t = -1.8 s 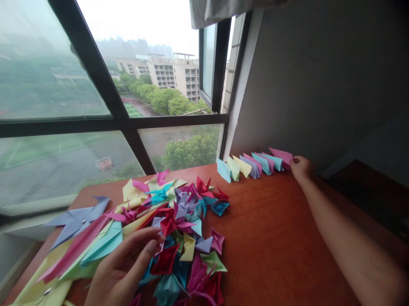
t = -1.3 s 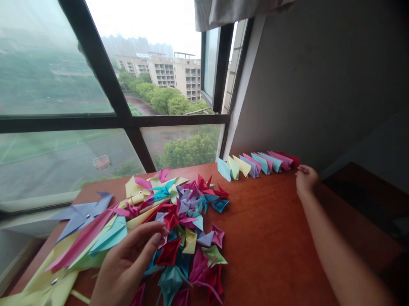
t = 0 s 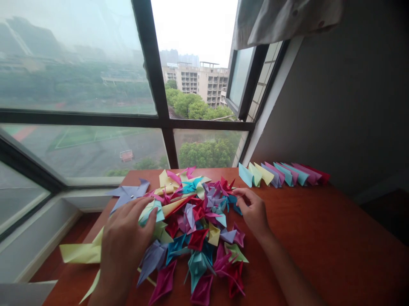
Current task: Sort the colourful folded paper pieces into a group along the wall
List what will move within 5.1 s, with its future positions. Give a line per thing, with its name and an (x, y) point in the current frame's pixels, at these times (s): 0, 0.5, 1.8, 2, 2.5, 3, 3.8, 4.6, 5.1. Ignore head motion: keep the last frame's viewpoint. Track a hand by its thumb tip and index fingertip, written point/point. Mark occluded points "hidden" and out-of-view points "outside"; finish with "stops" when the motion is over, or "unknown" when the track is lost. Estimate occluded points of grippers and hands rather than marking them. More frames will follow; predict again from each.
light blue paper airplane: (153, 212) (158, 218) (175, 199) (200, 209) (218, 222) (212, 247) (209, 256) (214, 243) (220, 247)
left hand: (158, 208)/(156, 199) (159, 227)/(161, 209) (163, 207)/(162, 198) (186, 214)/(184, 207) (206, 228)/(210, 219) (212, 231)/(215, 225) (214, 237)/(215, 230) (200, 221)/(199, 208) (194, 232)/(197, 229)
right hand: (238, 196)/(232, 195) (239, 195)/(233, 195) (237, 197)/(231, 198) (227, 206)/(221, 199) (231, 201)/(225, 201) (213, 222)/(214, 226) (209, 232)/(205, 221) (212, 225)/(208, 227) (214, 225)/(215, 230)

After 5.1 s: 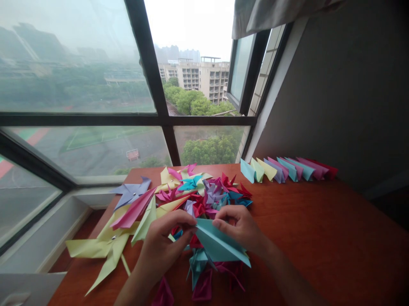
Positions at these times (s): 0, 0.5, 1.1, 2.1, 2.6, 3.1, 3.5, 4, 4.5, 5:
light blue paper airplane: (218, 243) (213, 217) (204, 207) (254, 167) (284, 163) (276, 165) (245, 169) (241, 169) (244, 169) (245, 171)
left hand: (192, 229)/(195, 225) (188, 218)/(185, 215) (183, 211)/(177, 208) (184, 208)/(181, 203) (185, 210)/(183, 204) (186, 211)/(185, 205) (186, 210)/(186, 206) (183, 211)/(185, 209) (185, 211)/(187, 208) (179, 210)/(182, 206)
right hand: (212, 221)/(214, 227) (231, 199)/(226, 203) (227, 205)/(225, 206) (260, 178)/(260, 182) (288, 173)/(287, 178) (278, 176)/(277, 181) (253, 179)/(252, 182) (250, 177)/(251, 181) (250, 178)/(252, 181) (255, 181)/(257, 184)

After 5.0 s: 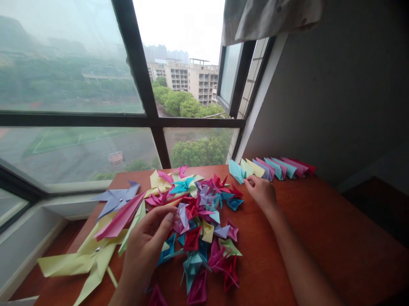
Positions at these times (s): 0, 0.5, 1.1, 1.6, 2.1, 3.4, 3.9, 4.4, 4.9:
red paper airplane: hidden (174, 209) (173, 204) (168, 203) (202, 219) (209, 263) (211, 271) (203, 294) (206, 293)
left hand: (173, 213)/(175, 210) (147, 209)/(145, 206) (162, 213)/(163, 212) (159, 206)/(158, 206) (195, 222)/(192, 220) (214, 241)/(211, 257) (215, 253)/(214, 264) (216, 248)/(214, 262) (223, 247)/(215, 271)
right hand: (246, 181)/(248, 184) (233, 195)/(233, 199) (232, 196)/(232, 199) (232, 197)/(231, 200) (221, 214)/(209, 219) (220, 230)/(214, 239) (219, 225)/(219, 233) (217, 242)/(227, 254) (221, 236)/(232, 250)

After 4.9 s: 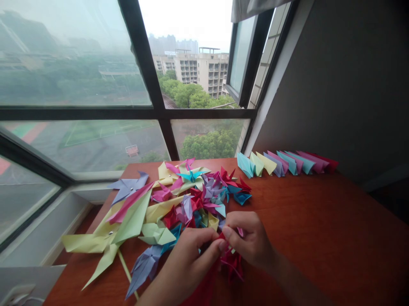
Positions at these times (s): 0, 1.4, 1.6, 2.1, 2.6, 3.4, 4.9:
red paper airplane: (206, 286) (220, 240) (213, 245) (206, 217) (244, 174) (274, 165) (265, 170)
left hand: (226, 241)/(217, 264) (215, 230)/(216, 244) (214, 227)/(213, 235) (200, 213)/(198, 212) (207, 216)/(207, 219) (207, 219)/(206, 222) (164, 201)/(165, 199)
right hand: (224, 230)/(235, 245) (220, 223)/(230, 236) (215, 230)/(221, 238) (221, 221)/(221, 223) (260, 180)/(257, 183) (284, 169)/(282, 171) (239, 192)/(234, 190)

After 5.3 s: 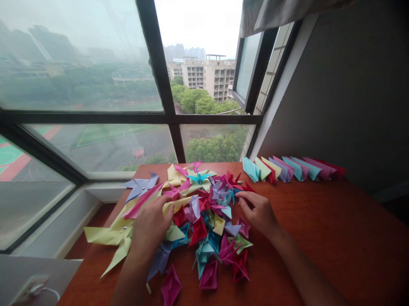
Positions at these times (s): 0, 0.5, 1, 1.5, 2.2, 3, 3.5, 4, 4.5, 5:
yellow paper airplane: (178, 204) (183, 195) (197, 200) (217, 210) (220, 213) (224, 232) (223, 245) (223, 243) (224, 268) (226, 273)
left hand: (172, 204)/(174, 200) (171, 203)/(174, 202) (192, 208)/(193, 204) (214, 219)/(216, 214) (206, 211)/(206, 207) (210, 215)/(219, 220) (206, 212)/(213, 224) (214, 217)/(215, 236) (229, 249)/(217, 266) (229, 256)/(217, 268)
right hand: (242, 199)/(235, 197) (242, 199)/(235, 197) (236, 206)/(230, 205) (234, 217)/(218, 206) (229, 218)/(226, 215) (226, 228)/(223, 231) (222, 243)/(222, 247) (223, 235)/(223, 241) (225, 241)/(228, 250) (227, 242)/(229, 245)

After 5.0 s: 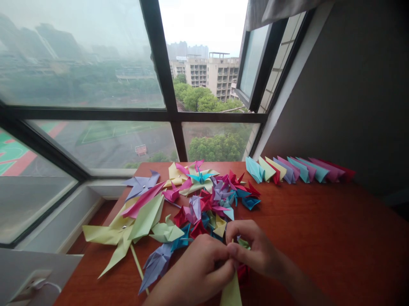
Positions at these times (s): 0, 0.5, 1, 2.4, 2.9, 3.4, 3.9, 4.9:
yellow paper airplane: (231, 287) (239, 248) (232, 223) (220, 214) (215, 220) (213, 219) (213, 215) (225, 219)
left hand: (232, 261)/(219, 274) (231, 251)/(216, 270) (227, 235)/(214, 258) (219, 220)/(215, 212) (220, 223)/(216, 222) (218, 224)/(218, 227) (221, 225)/(221, 224) (226, 230)/(222, 217)
right hand: (230, 247)/(232, 249) (252, 204)/(253, 214) (232, 226)/(227, 232) (236, 225)/(230, 224) (236, 225)/(238, 229) (239, 226)/(232, 224) (237, 220)/(228, 215) (232, 232)/(218, 224)

